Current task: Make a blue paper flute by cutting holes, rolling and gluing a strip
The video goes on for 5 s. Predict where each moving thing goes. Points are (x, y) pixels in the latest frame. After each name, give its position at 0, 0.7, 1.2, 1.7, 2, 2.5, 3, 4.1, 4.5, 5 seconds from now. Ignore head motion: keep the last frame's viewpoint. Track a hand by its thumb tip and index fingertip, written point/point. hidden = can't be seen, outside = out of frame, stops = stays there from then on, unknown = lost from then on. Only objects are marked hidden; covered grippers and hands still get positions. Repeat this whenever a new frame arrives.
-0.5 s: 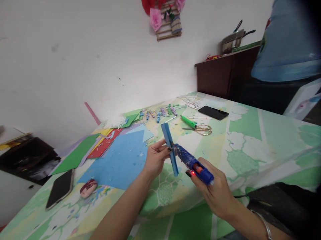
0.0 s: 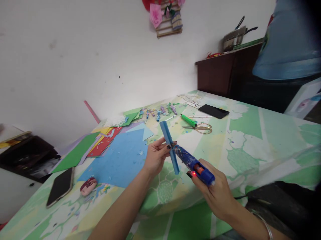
blue paper flute tube: (170, 147) (168, 145) (169, 146) (168, 145) (166, 143) (164, 142) stops
blue hot glue gun: (196, 167) (196, 174) (193, 170) (195, 175) (195, 179) (197, 187) (200, 193) (229, 151) (232, 152) (232, 152)
left hand: (171, 146)/(170, 138) (170, 144)/(169, 137) (170, 143)/(168, 137) (169, 143)/(168, 137) (167, 142)/(166, 136) (166, 141)/(163, 134) (164, 140)/(163, 134) (163, 139)/(161, 135) stops
right hand: (192, 172)/(196, 177) (193, 179)/(197, 185) (192, 177)/(189, 172) (192, 182)/(192, 183) (192, 186)/(194, 189) (195, 193)/(197, 199) (198, 199)/(196, 200) (227, 162)/(232, 156) (206, 159)/(206, 152) (174, 165)/(171, 160)

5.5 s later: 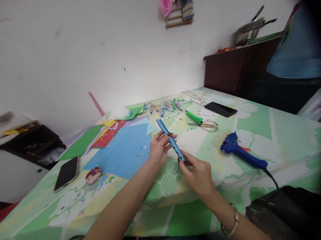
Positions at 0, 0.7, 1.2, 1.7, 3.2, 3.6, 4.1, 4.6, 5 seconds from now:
blue paper flute tube: (171, 140) (175, 141) (180, 144) (183, 143) (187, 142) stops
left hand: (172, 135)/(166, 133) (176, 140)/(172, 137) (181, 145)/(175, 142) (180, 141)/(178, 140) (172, 137)/(172, 135) (172, 137)/(171, 135) (172, 137)/(171, 133) (172, 138)/(171, 133) (175, 141)/(174, 135)
right hand: (182, 160)/(178, 152) (196, 155)/(187, 149) (196, 154)/(191, 147) (197, 151)/(193, 145) (200, 150)/(197, 144) stops

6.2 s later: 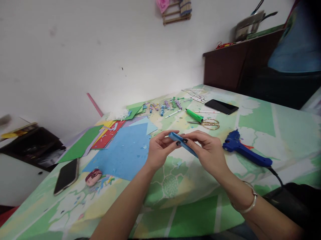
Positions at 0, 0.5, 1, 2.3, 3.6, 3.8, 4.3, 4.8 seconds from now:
blue paper flute tube: (185, 146) (184, 145) (184, 143) (188, 147) (193, 148) stops
blue hot glue gun: (244, 149) (244, 149) (244, 149) (204, 160) (207, 158) stops
left hand: (180, 143)/(178, 132) (180, 143)/(178, 133) (174, 137)/(170, 132) (171, 152)/(175, 151) (180, 157)/(179, 151) stops
right hand: (187, 139)/(181, 137) (186, 141)/(180, 139) (240, 148)/(246, 139) (198, 168)/(210, 188) (200, 166)/(210, 186) (199, 166)/(210, 186) (202, 167)/(214, 189) (201, 167)/(211, 186)

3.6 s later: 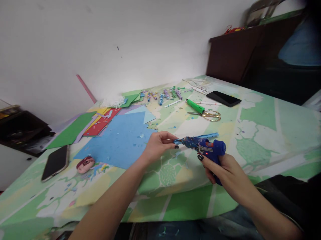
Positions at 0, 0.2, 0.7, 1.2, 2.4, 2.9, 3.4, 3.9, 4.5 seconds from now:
blue hot glue gun: (209, 149) (209, 149) (212, 150) (211, 151) (213, 153) (215, 155) (229, 155) (236, 159) (261, 129)
left hand: (180, 147)/(179, 141) (180, 146)/(179, 141) (180, 145)/(179, 140) (179, 146)/(179, 141) (181, 147)/(180, 141) (181, 147)/(180, 142) (182, 147)/(180, 142) (181, 146)/(180, 141) (173, 143)/(176, 135)
right hand: (202, 157)/(211, 177) (201, 157)/(211, 177) (204, 158)/(215, 179) (203, 158)/(212, 176) (206, 160)/(211, 172) (208, 162)/(208, 170) (222, 163)/(229, 179) (229, 165)/(234, 175) (255, 135)/(265, 133)

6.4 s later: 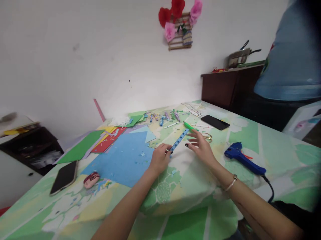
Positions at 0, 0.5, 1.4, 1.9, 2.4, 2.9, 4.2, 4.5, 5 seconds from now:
blue paper flute tube: (178, 141) (173, 143) (173, 144) stops
left hand: (170, 152)/(173, 149) (174, 154)/(172, 150) (176, 155)/(175, 153) (177, 156)/(175, 153) (178, 157)/(177, 154) (178, 159)/(176, 156) (176, 159)/(178, 156) (177, 158)/(178, 151) (178, 159)/(177, 153)
right hand: (186, 143)/(189, 130) (172, 140)/(172, 137) (173, 138)/(171, 137) (172, 129)/(172, 127) (173, 128)/(172, 127) (175, 127)/(172, 127) (174, 129)/(173, 126) (174, 136)/(174, 133) (175, 137)/(174, 134)

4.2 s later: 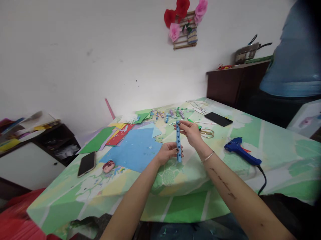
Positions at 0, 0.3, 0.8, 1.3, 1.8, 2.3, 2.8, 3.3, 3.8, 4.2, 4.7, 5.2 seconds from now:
blue paper flute tube: (179, 141) (178, 140) (178, 140) (175, 135) (174, 135) (180, 136) (180, 136) (180, 137) (177, 137) (180, 135) (180, 134) (183, 132)
left hand: (180, 150)/(182, 148) (181, 149)/(182, 144) (182, 150)/(181, 146) (180, 147)/(179, 144) (179, 147)/(178, 145) (175, 145)/(176, 144) (175, 143)/(178, 148) (176, 144)/(178, 146) (174, 143)/(177, 146) (174, 143)/(174, 138) (173, 142)/(171, 141) (173, 141)/(173, 142)
right hand: (179, 124)/(178, 122) (179, 130)/(178, 128) (179, 131)/(178, 129) (174, 137)/(174, 136) (174, 138)/(173, 135) (184, 127)/(183, 127) (184, 128)/(182, 127) (186, 126)/(185, 127) (176, 136)/(177, 134) (184, 128)/(186, 127) (177, 134)/(179, 133) (179, 133)/(182, 130)

